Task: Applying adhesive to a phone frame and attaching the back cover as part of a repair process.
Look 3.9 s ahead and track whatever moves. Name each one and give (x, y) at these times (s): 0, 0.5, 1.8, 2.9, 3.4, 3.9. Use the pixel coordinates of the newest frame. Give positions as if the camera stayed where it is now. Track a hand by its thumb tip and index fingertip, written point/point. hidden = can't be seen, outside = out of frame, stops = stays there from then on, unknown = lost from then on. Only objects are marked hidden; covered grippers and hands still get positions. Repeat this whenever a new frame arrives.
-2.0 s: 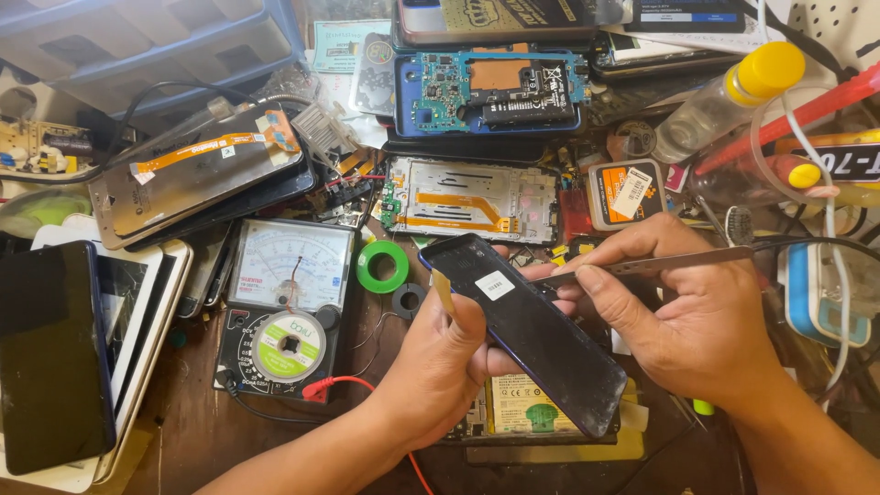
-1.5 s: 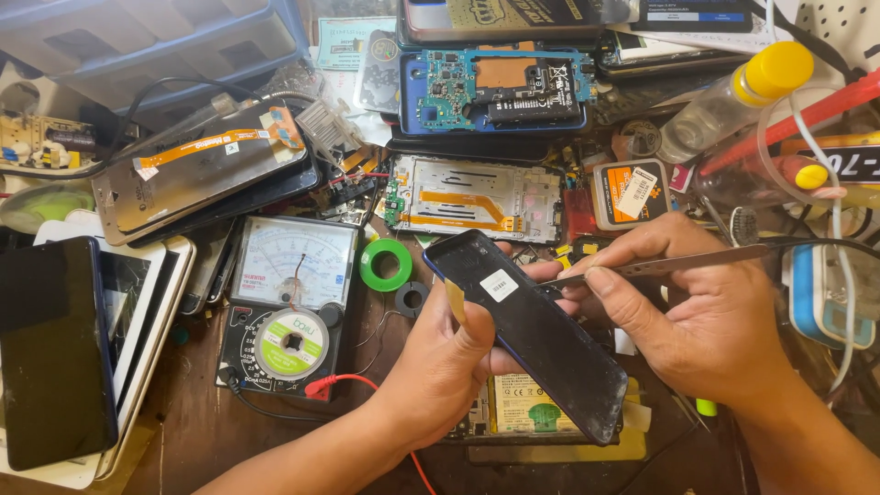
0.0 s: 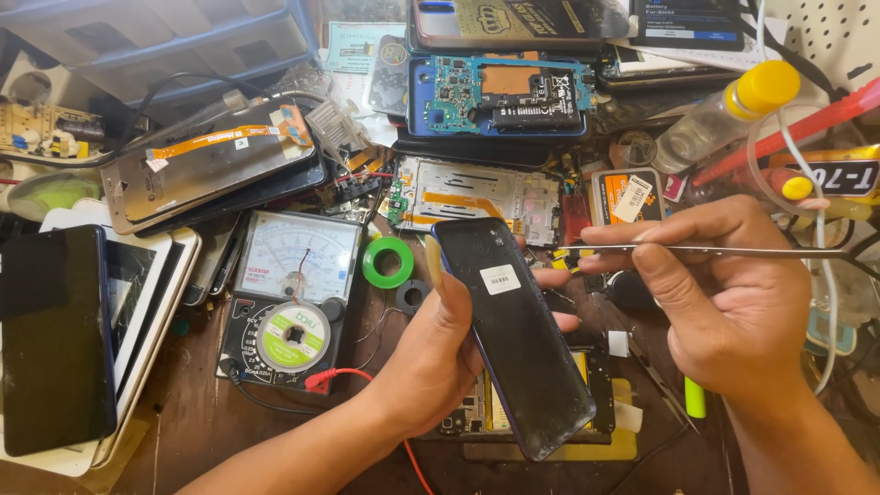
black phone back cover with white sticker: (514, 337) (510, 332) (474, 313) (450, 293) (437, 282) (457, 287)
metal tweezers: (701, 250) (719, 225) (737, 305) (730, 265) (611, 314) (611, 318)
left hand: (450, 286)/(536, 261) (470, 309)/(525, 254) (374, 241)/(547, 266) (353, 236)/(485, 219) (343, 236)/(463, 202) (363, 252)/(511, 232)
right hand: (645, 247)/(657, 245) (647, 244)/(662, 233) (660, 338)/(643, 332) (702, 286)/(741, 306) (601, 345)/(627, 328) (602, 343)/(636, 324)

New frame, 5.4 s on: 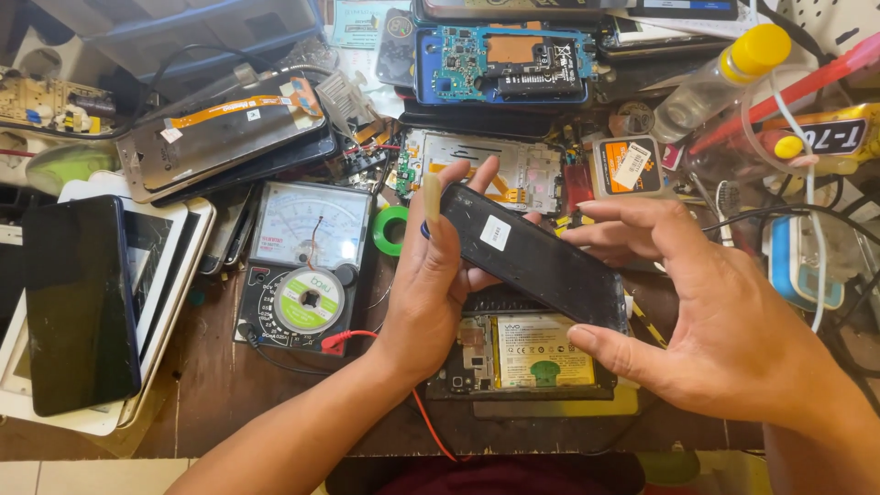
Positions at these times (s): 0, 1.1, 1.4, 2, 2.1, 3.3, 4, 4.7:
black phone back cover with white sticker: (533, 261) (547, 282) (547, 280) (545, 268) (540, 262) (553, 280) (556, 292) (552, 298)
left hand: (440, 223)/(468, 169) (495, 263)/(500, 187) (499, 262)/(500, 186) (457, 234)/(486, 184) (450, 225)/(481, 182) (469, 249)/(497, 187) (483, 274)/(504, 190) (490, 280)/(509, 197)
right hand: (576, 340)/(590, 213) (555, 245)/(546, 209) (552, 241)/(541, 203) (576, 213)/(579, 185) (591, 221)/(595, 194) (558, 242)/(548, 214) (558, 238)/(556, 212) (558, 250)/(555, 212)

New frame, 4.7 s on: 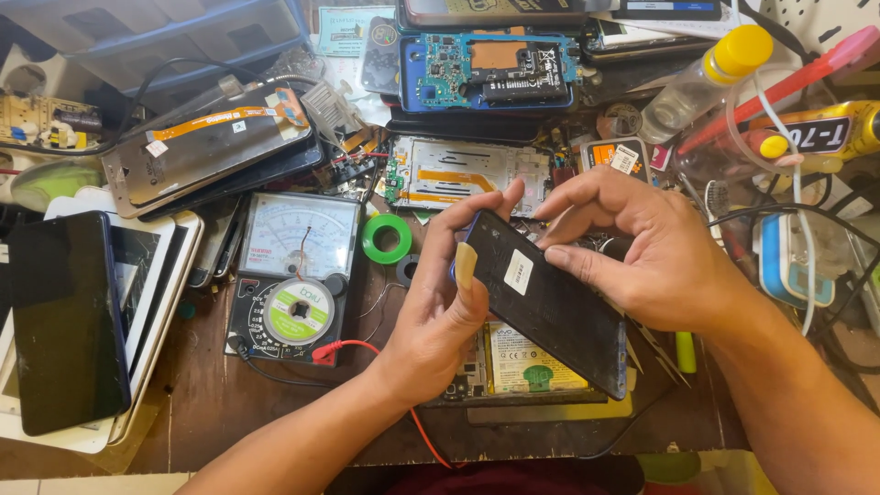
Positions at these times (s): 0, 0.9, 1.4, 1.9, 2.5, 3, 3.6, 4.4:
black phone back cover with white sticker: (542, 302) (544, 295) (540, 286) (541, 284) (539, 280) (540, 281) (535, 277) (538, 274)
left hand: (475, 288)/(496, 203) (461, 268)/(492, 195) (488, 283)/(496, 191) (478, 282)/(491, 188) (487, 283)/(496, 190) (496, 299)/(499, 192) (493, 279)/(476, 190) (524, 279)/(491, 211)
right hand: (548, 254)/(544, 216) (548, 244)/(564, 198) (550, 233)/(575, 189) (552, 230)/(582, 188) (548, 231)/(584, 185) (550, 231)/(578, 194) (546, 223)/(574, 181) (540, 242)/(556, 195)

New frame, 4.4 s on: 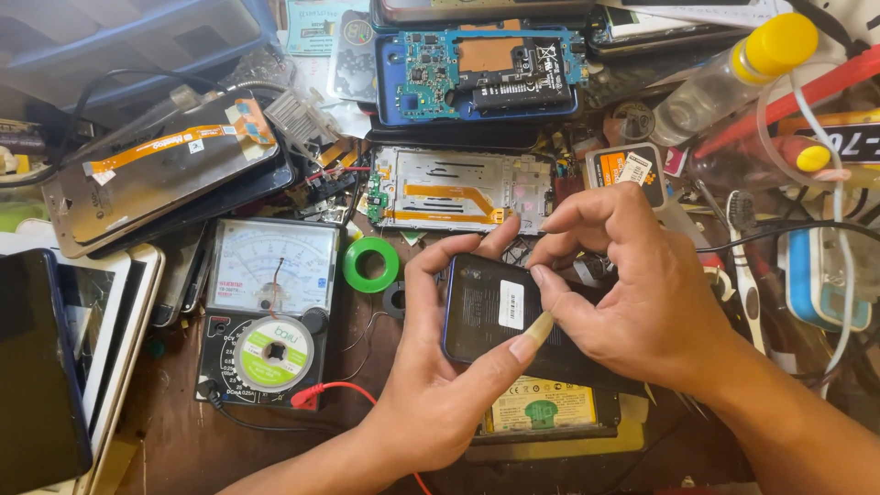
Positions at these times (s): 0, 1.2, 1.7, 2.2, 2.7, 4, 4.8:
left hand: (523, 339)/(484, 252) (506, 326)/(473, 249) (524, 344)/(486, 251) (522, 348)/(487, 254) (501, 319)/(472, 250) (511, 335)/(482, 254) (487, 315)/(465, 244)
right hand: (542, 275)/(559, 225) (551, 269)/(568, 216) (539, 274)/(554, 219) (541, 273)/(560, 229) (550, 258)/(564, 219) (547, 272)/(554, 226) (559, 257)/(569, 219)

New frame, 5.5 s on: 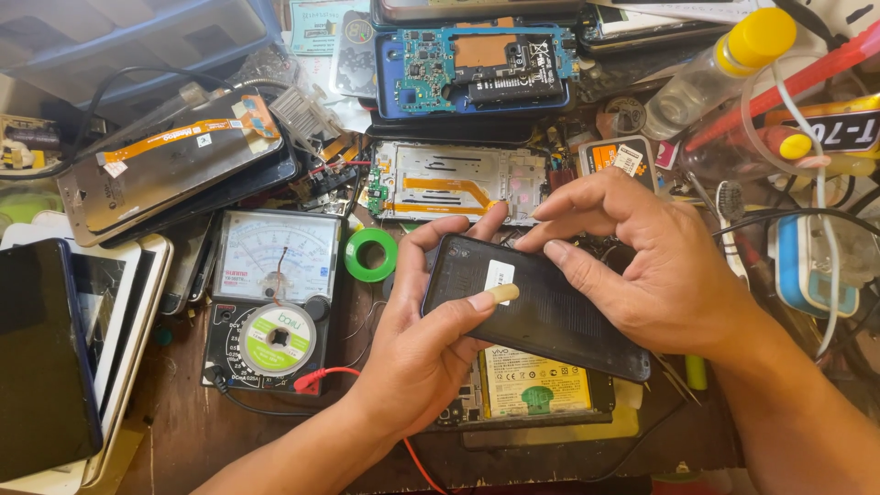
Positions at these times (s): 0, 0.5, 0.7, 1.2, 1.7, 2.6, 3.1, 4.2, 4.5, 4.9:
black phone back cover with white sticker: (536, 307) (537, 307) (536, 307) (543, 319) (532, 318) (542, 322) (530, 321) (530, 325) (517, 312) (497, 323)
left hand: (488, 299)/(463, 232) (485, 298)/(463, 233) (479, 298)/(462, 233) (461, 292)/(465, 239) (468, 289)/(457, 239) (476, 280)/(486, 249) (427, 250)/(455, 245) (452, 259)/(473, 251) (411, 224)/(456, 218) (382, 216)/(438, 190)
right hand: (552, 247)/(546, 216) (570, 227)/(573, 199) (574, 225)/(581, 200) (596, 219)/(611, 203) (587, 227)/(611, 210) (535, 266)/(531, 243) (560, 237)/(574, 212) (535, 271)/(535, 239) (561, 256)/(564, 225) (547, 309)/(557, 258)

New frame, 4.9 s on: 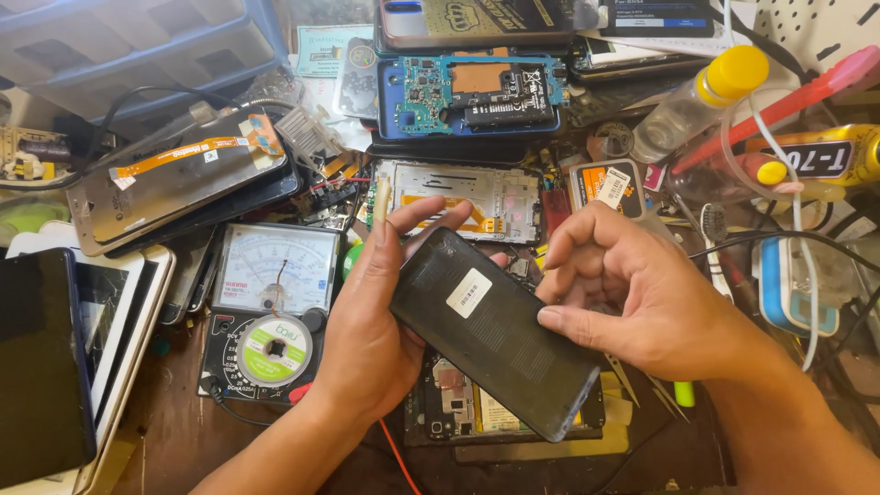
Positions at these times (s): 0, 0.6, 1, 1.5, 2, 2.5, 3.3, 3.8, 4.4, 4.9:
black phone back cover with white sticker: (495, 333) (470, 289) (487, 313) (513, 335) (537, 346) (537, 345) (545, 341) (552, 338) (554, 341) (557, 346)
left hand: (386, 227)/(440, 203) (407, 238)/(399, 217) (406, 238)/(420, 204) (425, 247)/(468, 225) (457, 269)/(502, 245) (462, 276)/(503, 246) (528, 340)/(503, 243) (542, 364)/(506, 244) (541, 364)/(508, 247) (531, 345)/(512, 244)
right hand: (543, 320)/(553, 270) (513, 321)/(549, 262) (530, 309)/(554, 257) (544, 298)/(557, 258) (525, 289)/(535, 262) (522, 291)/(530, 263) (536, 279)/(534, 259) (536, 284)/(535, 256) stops

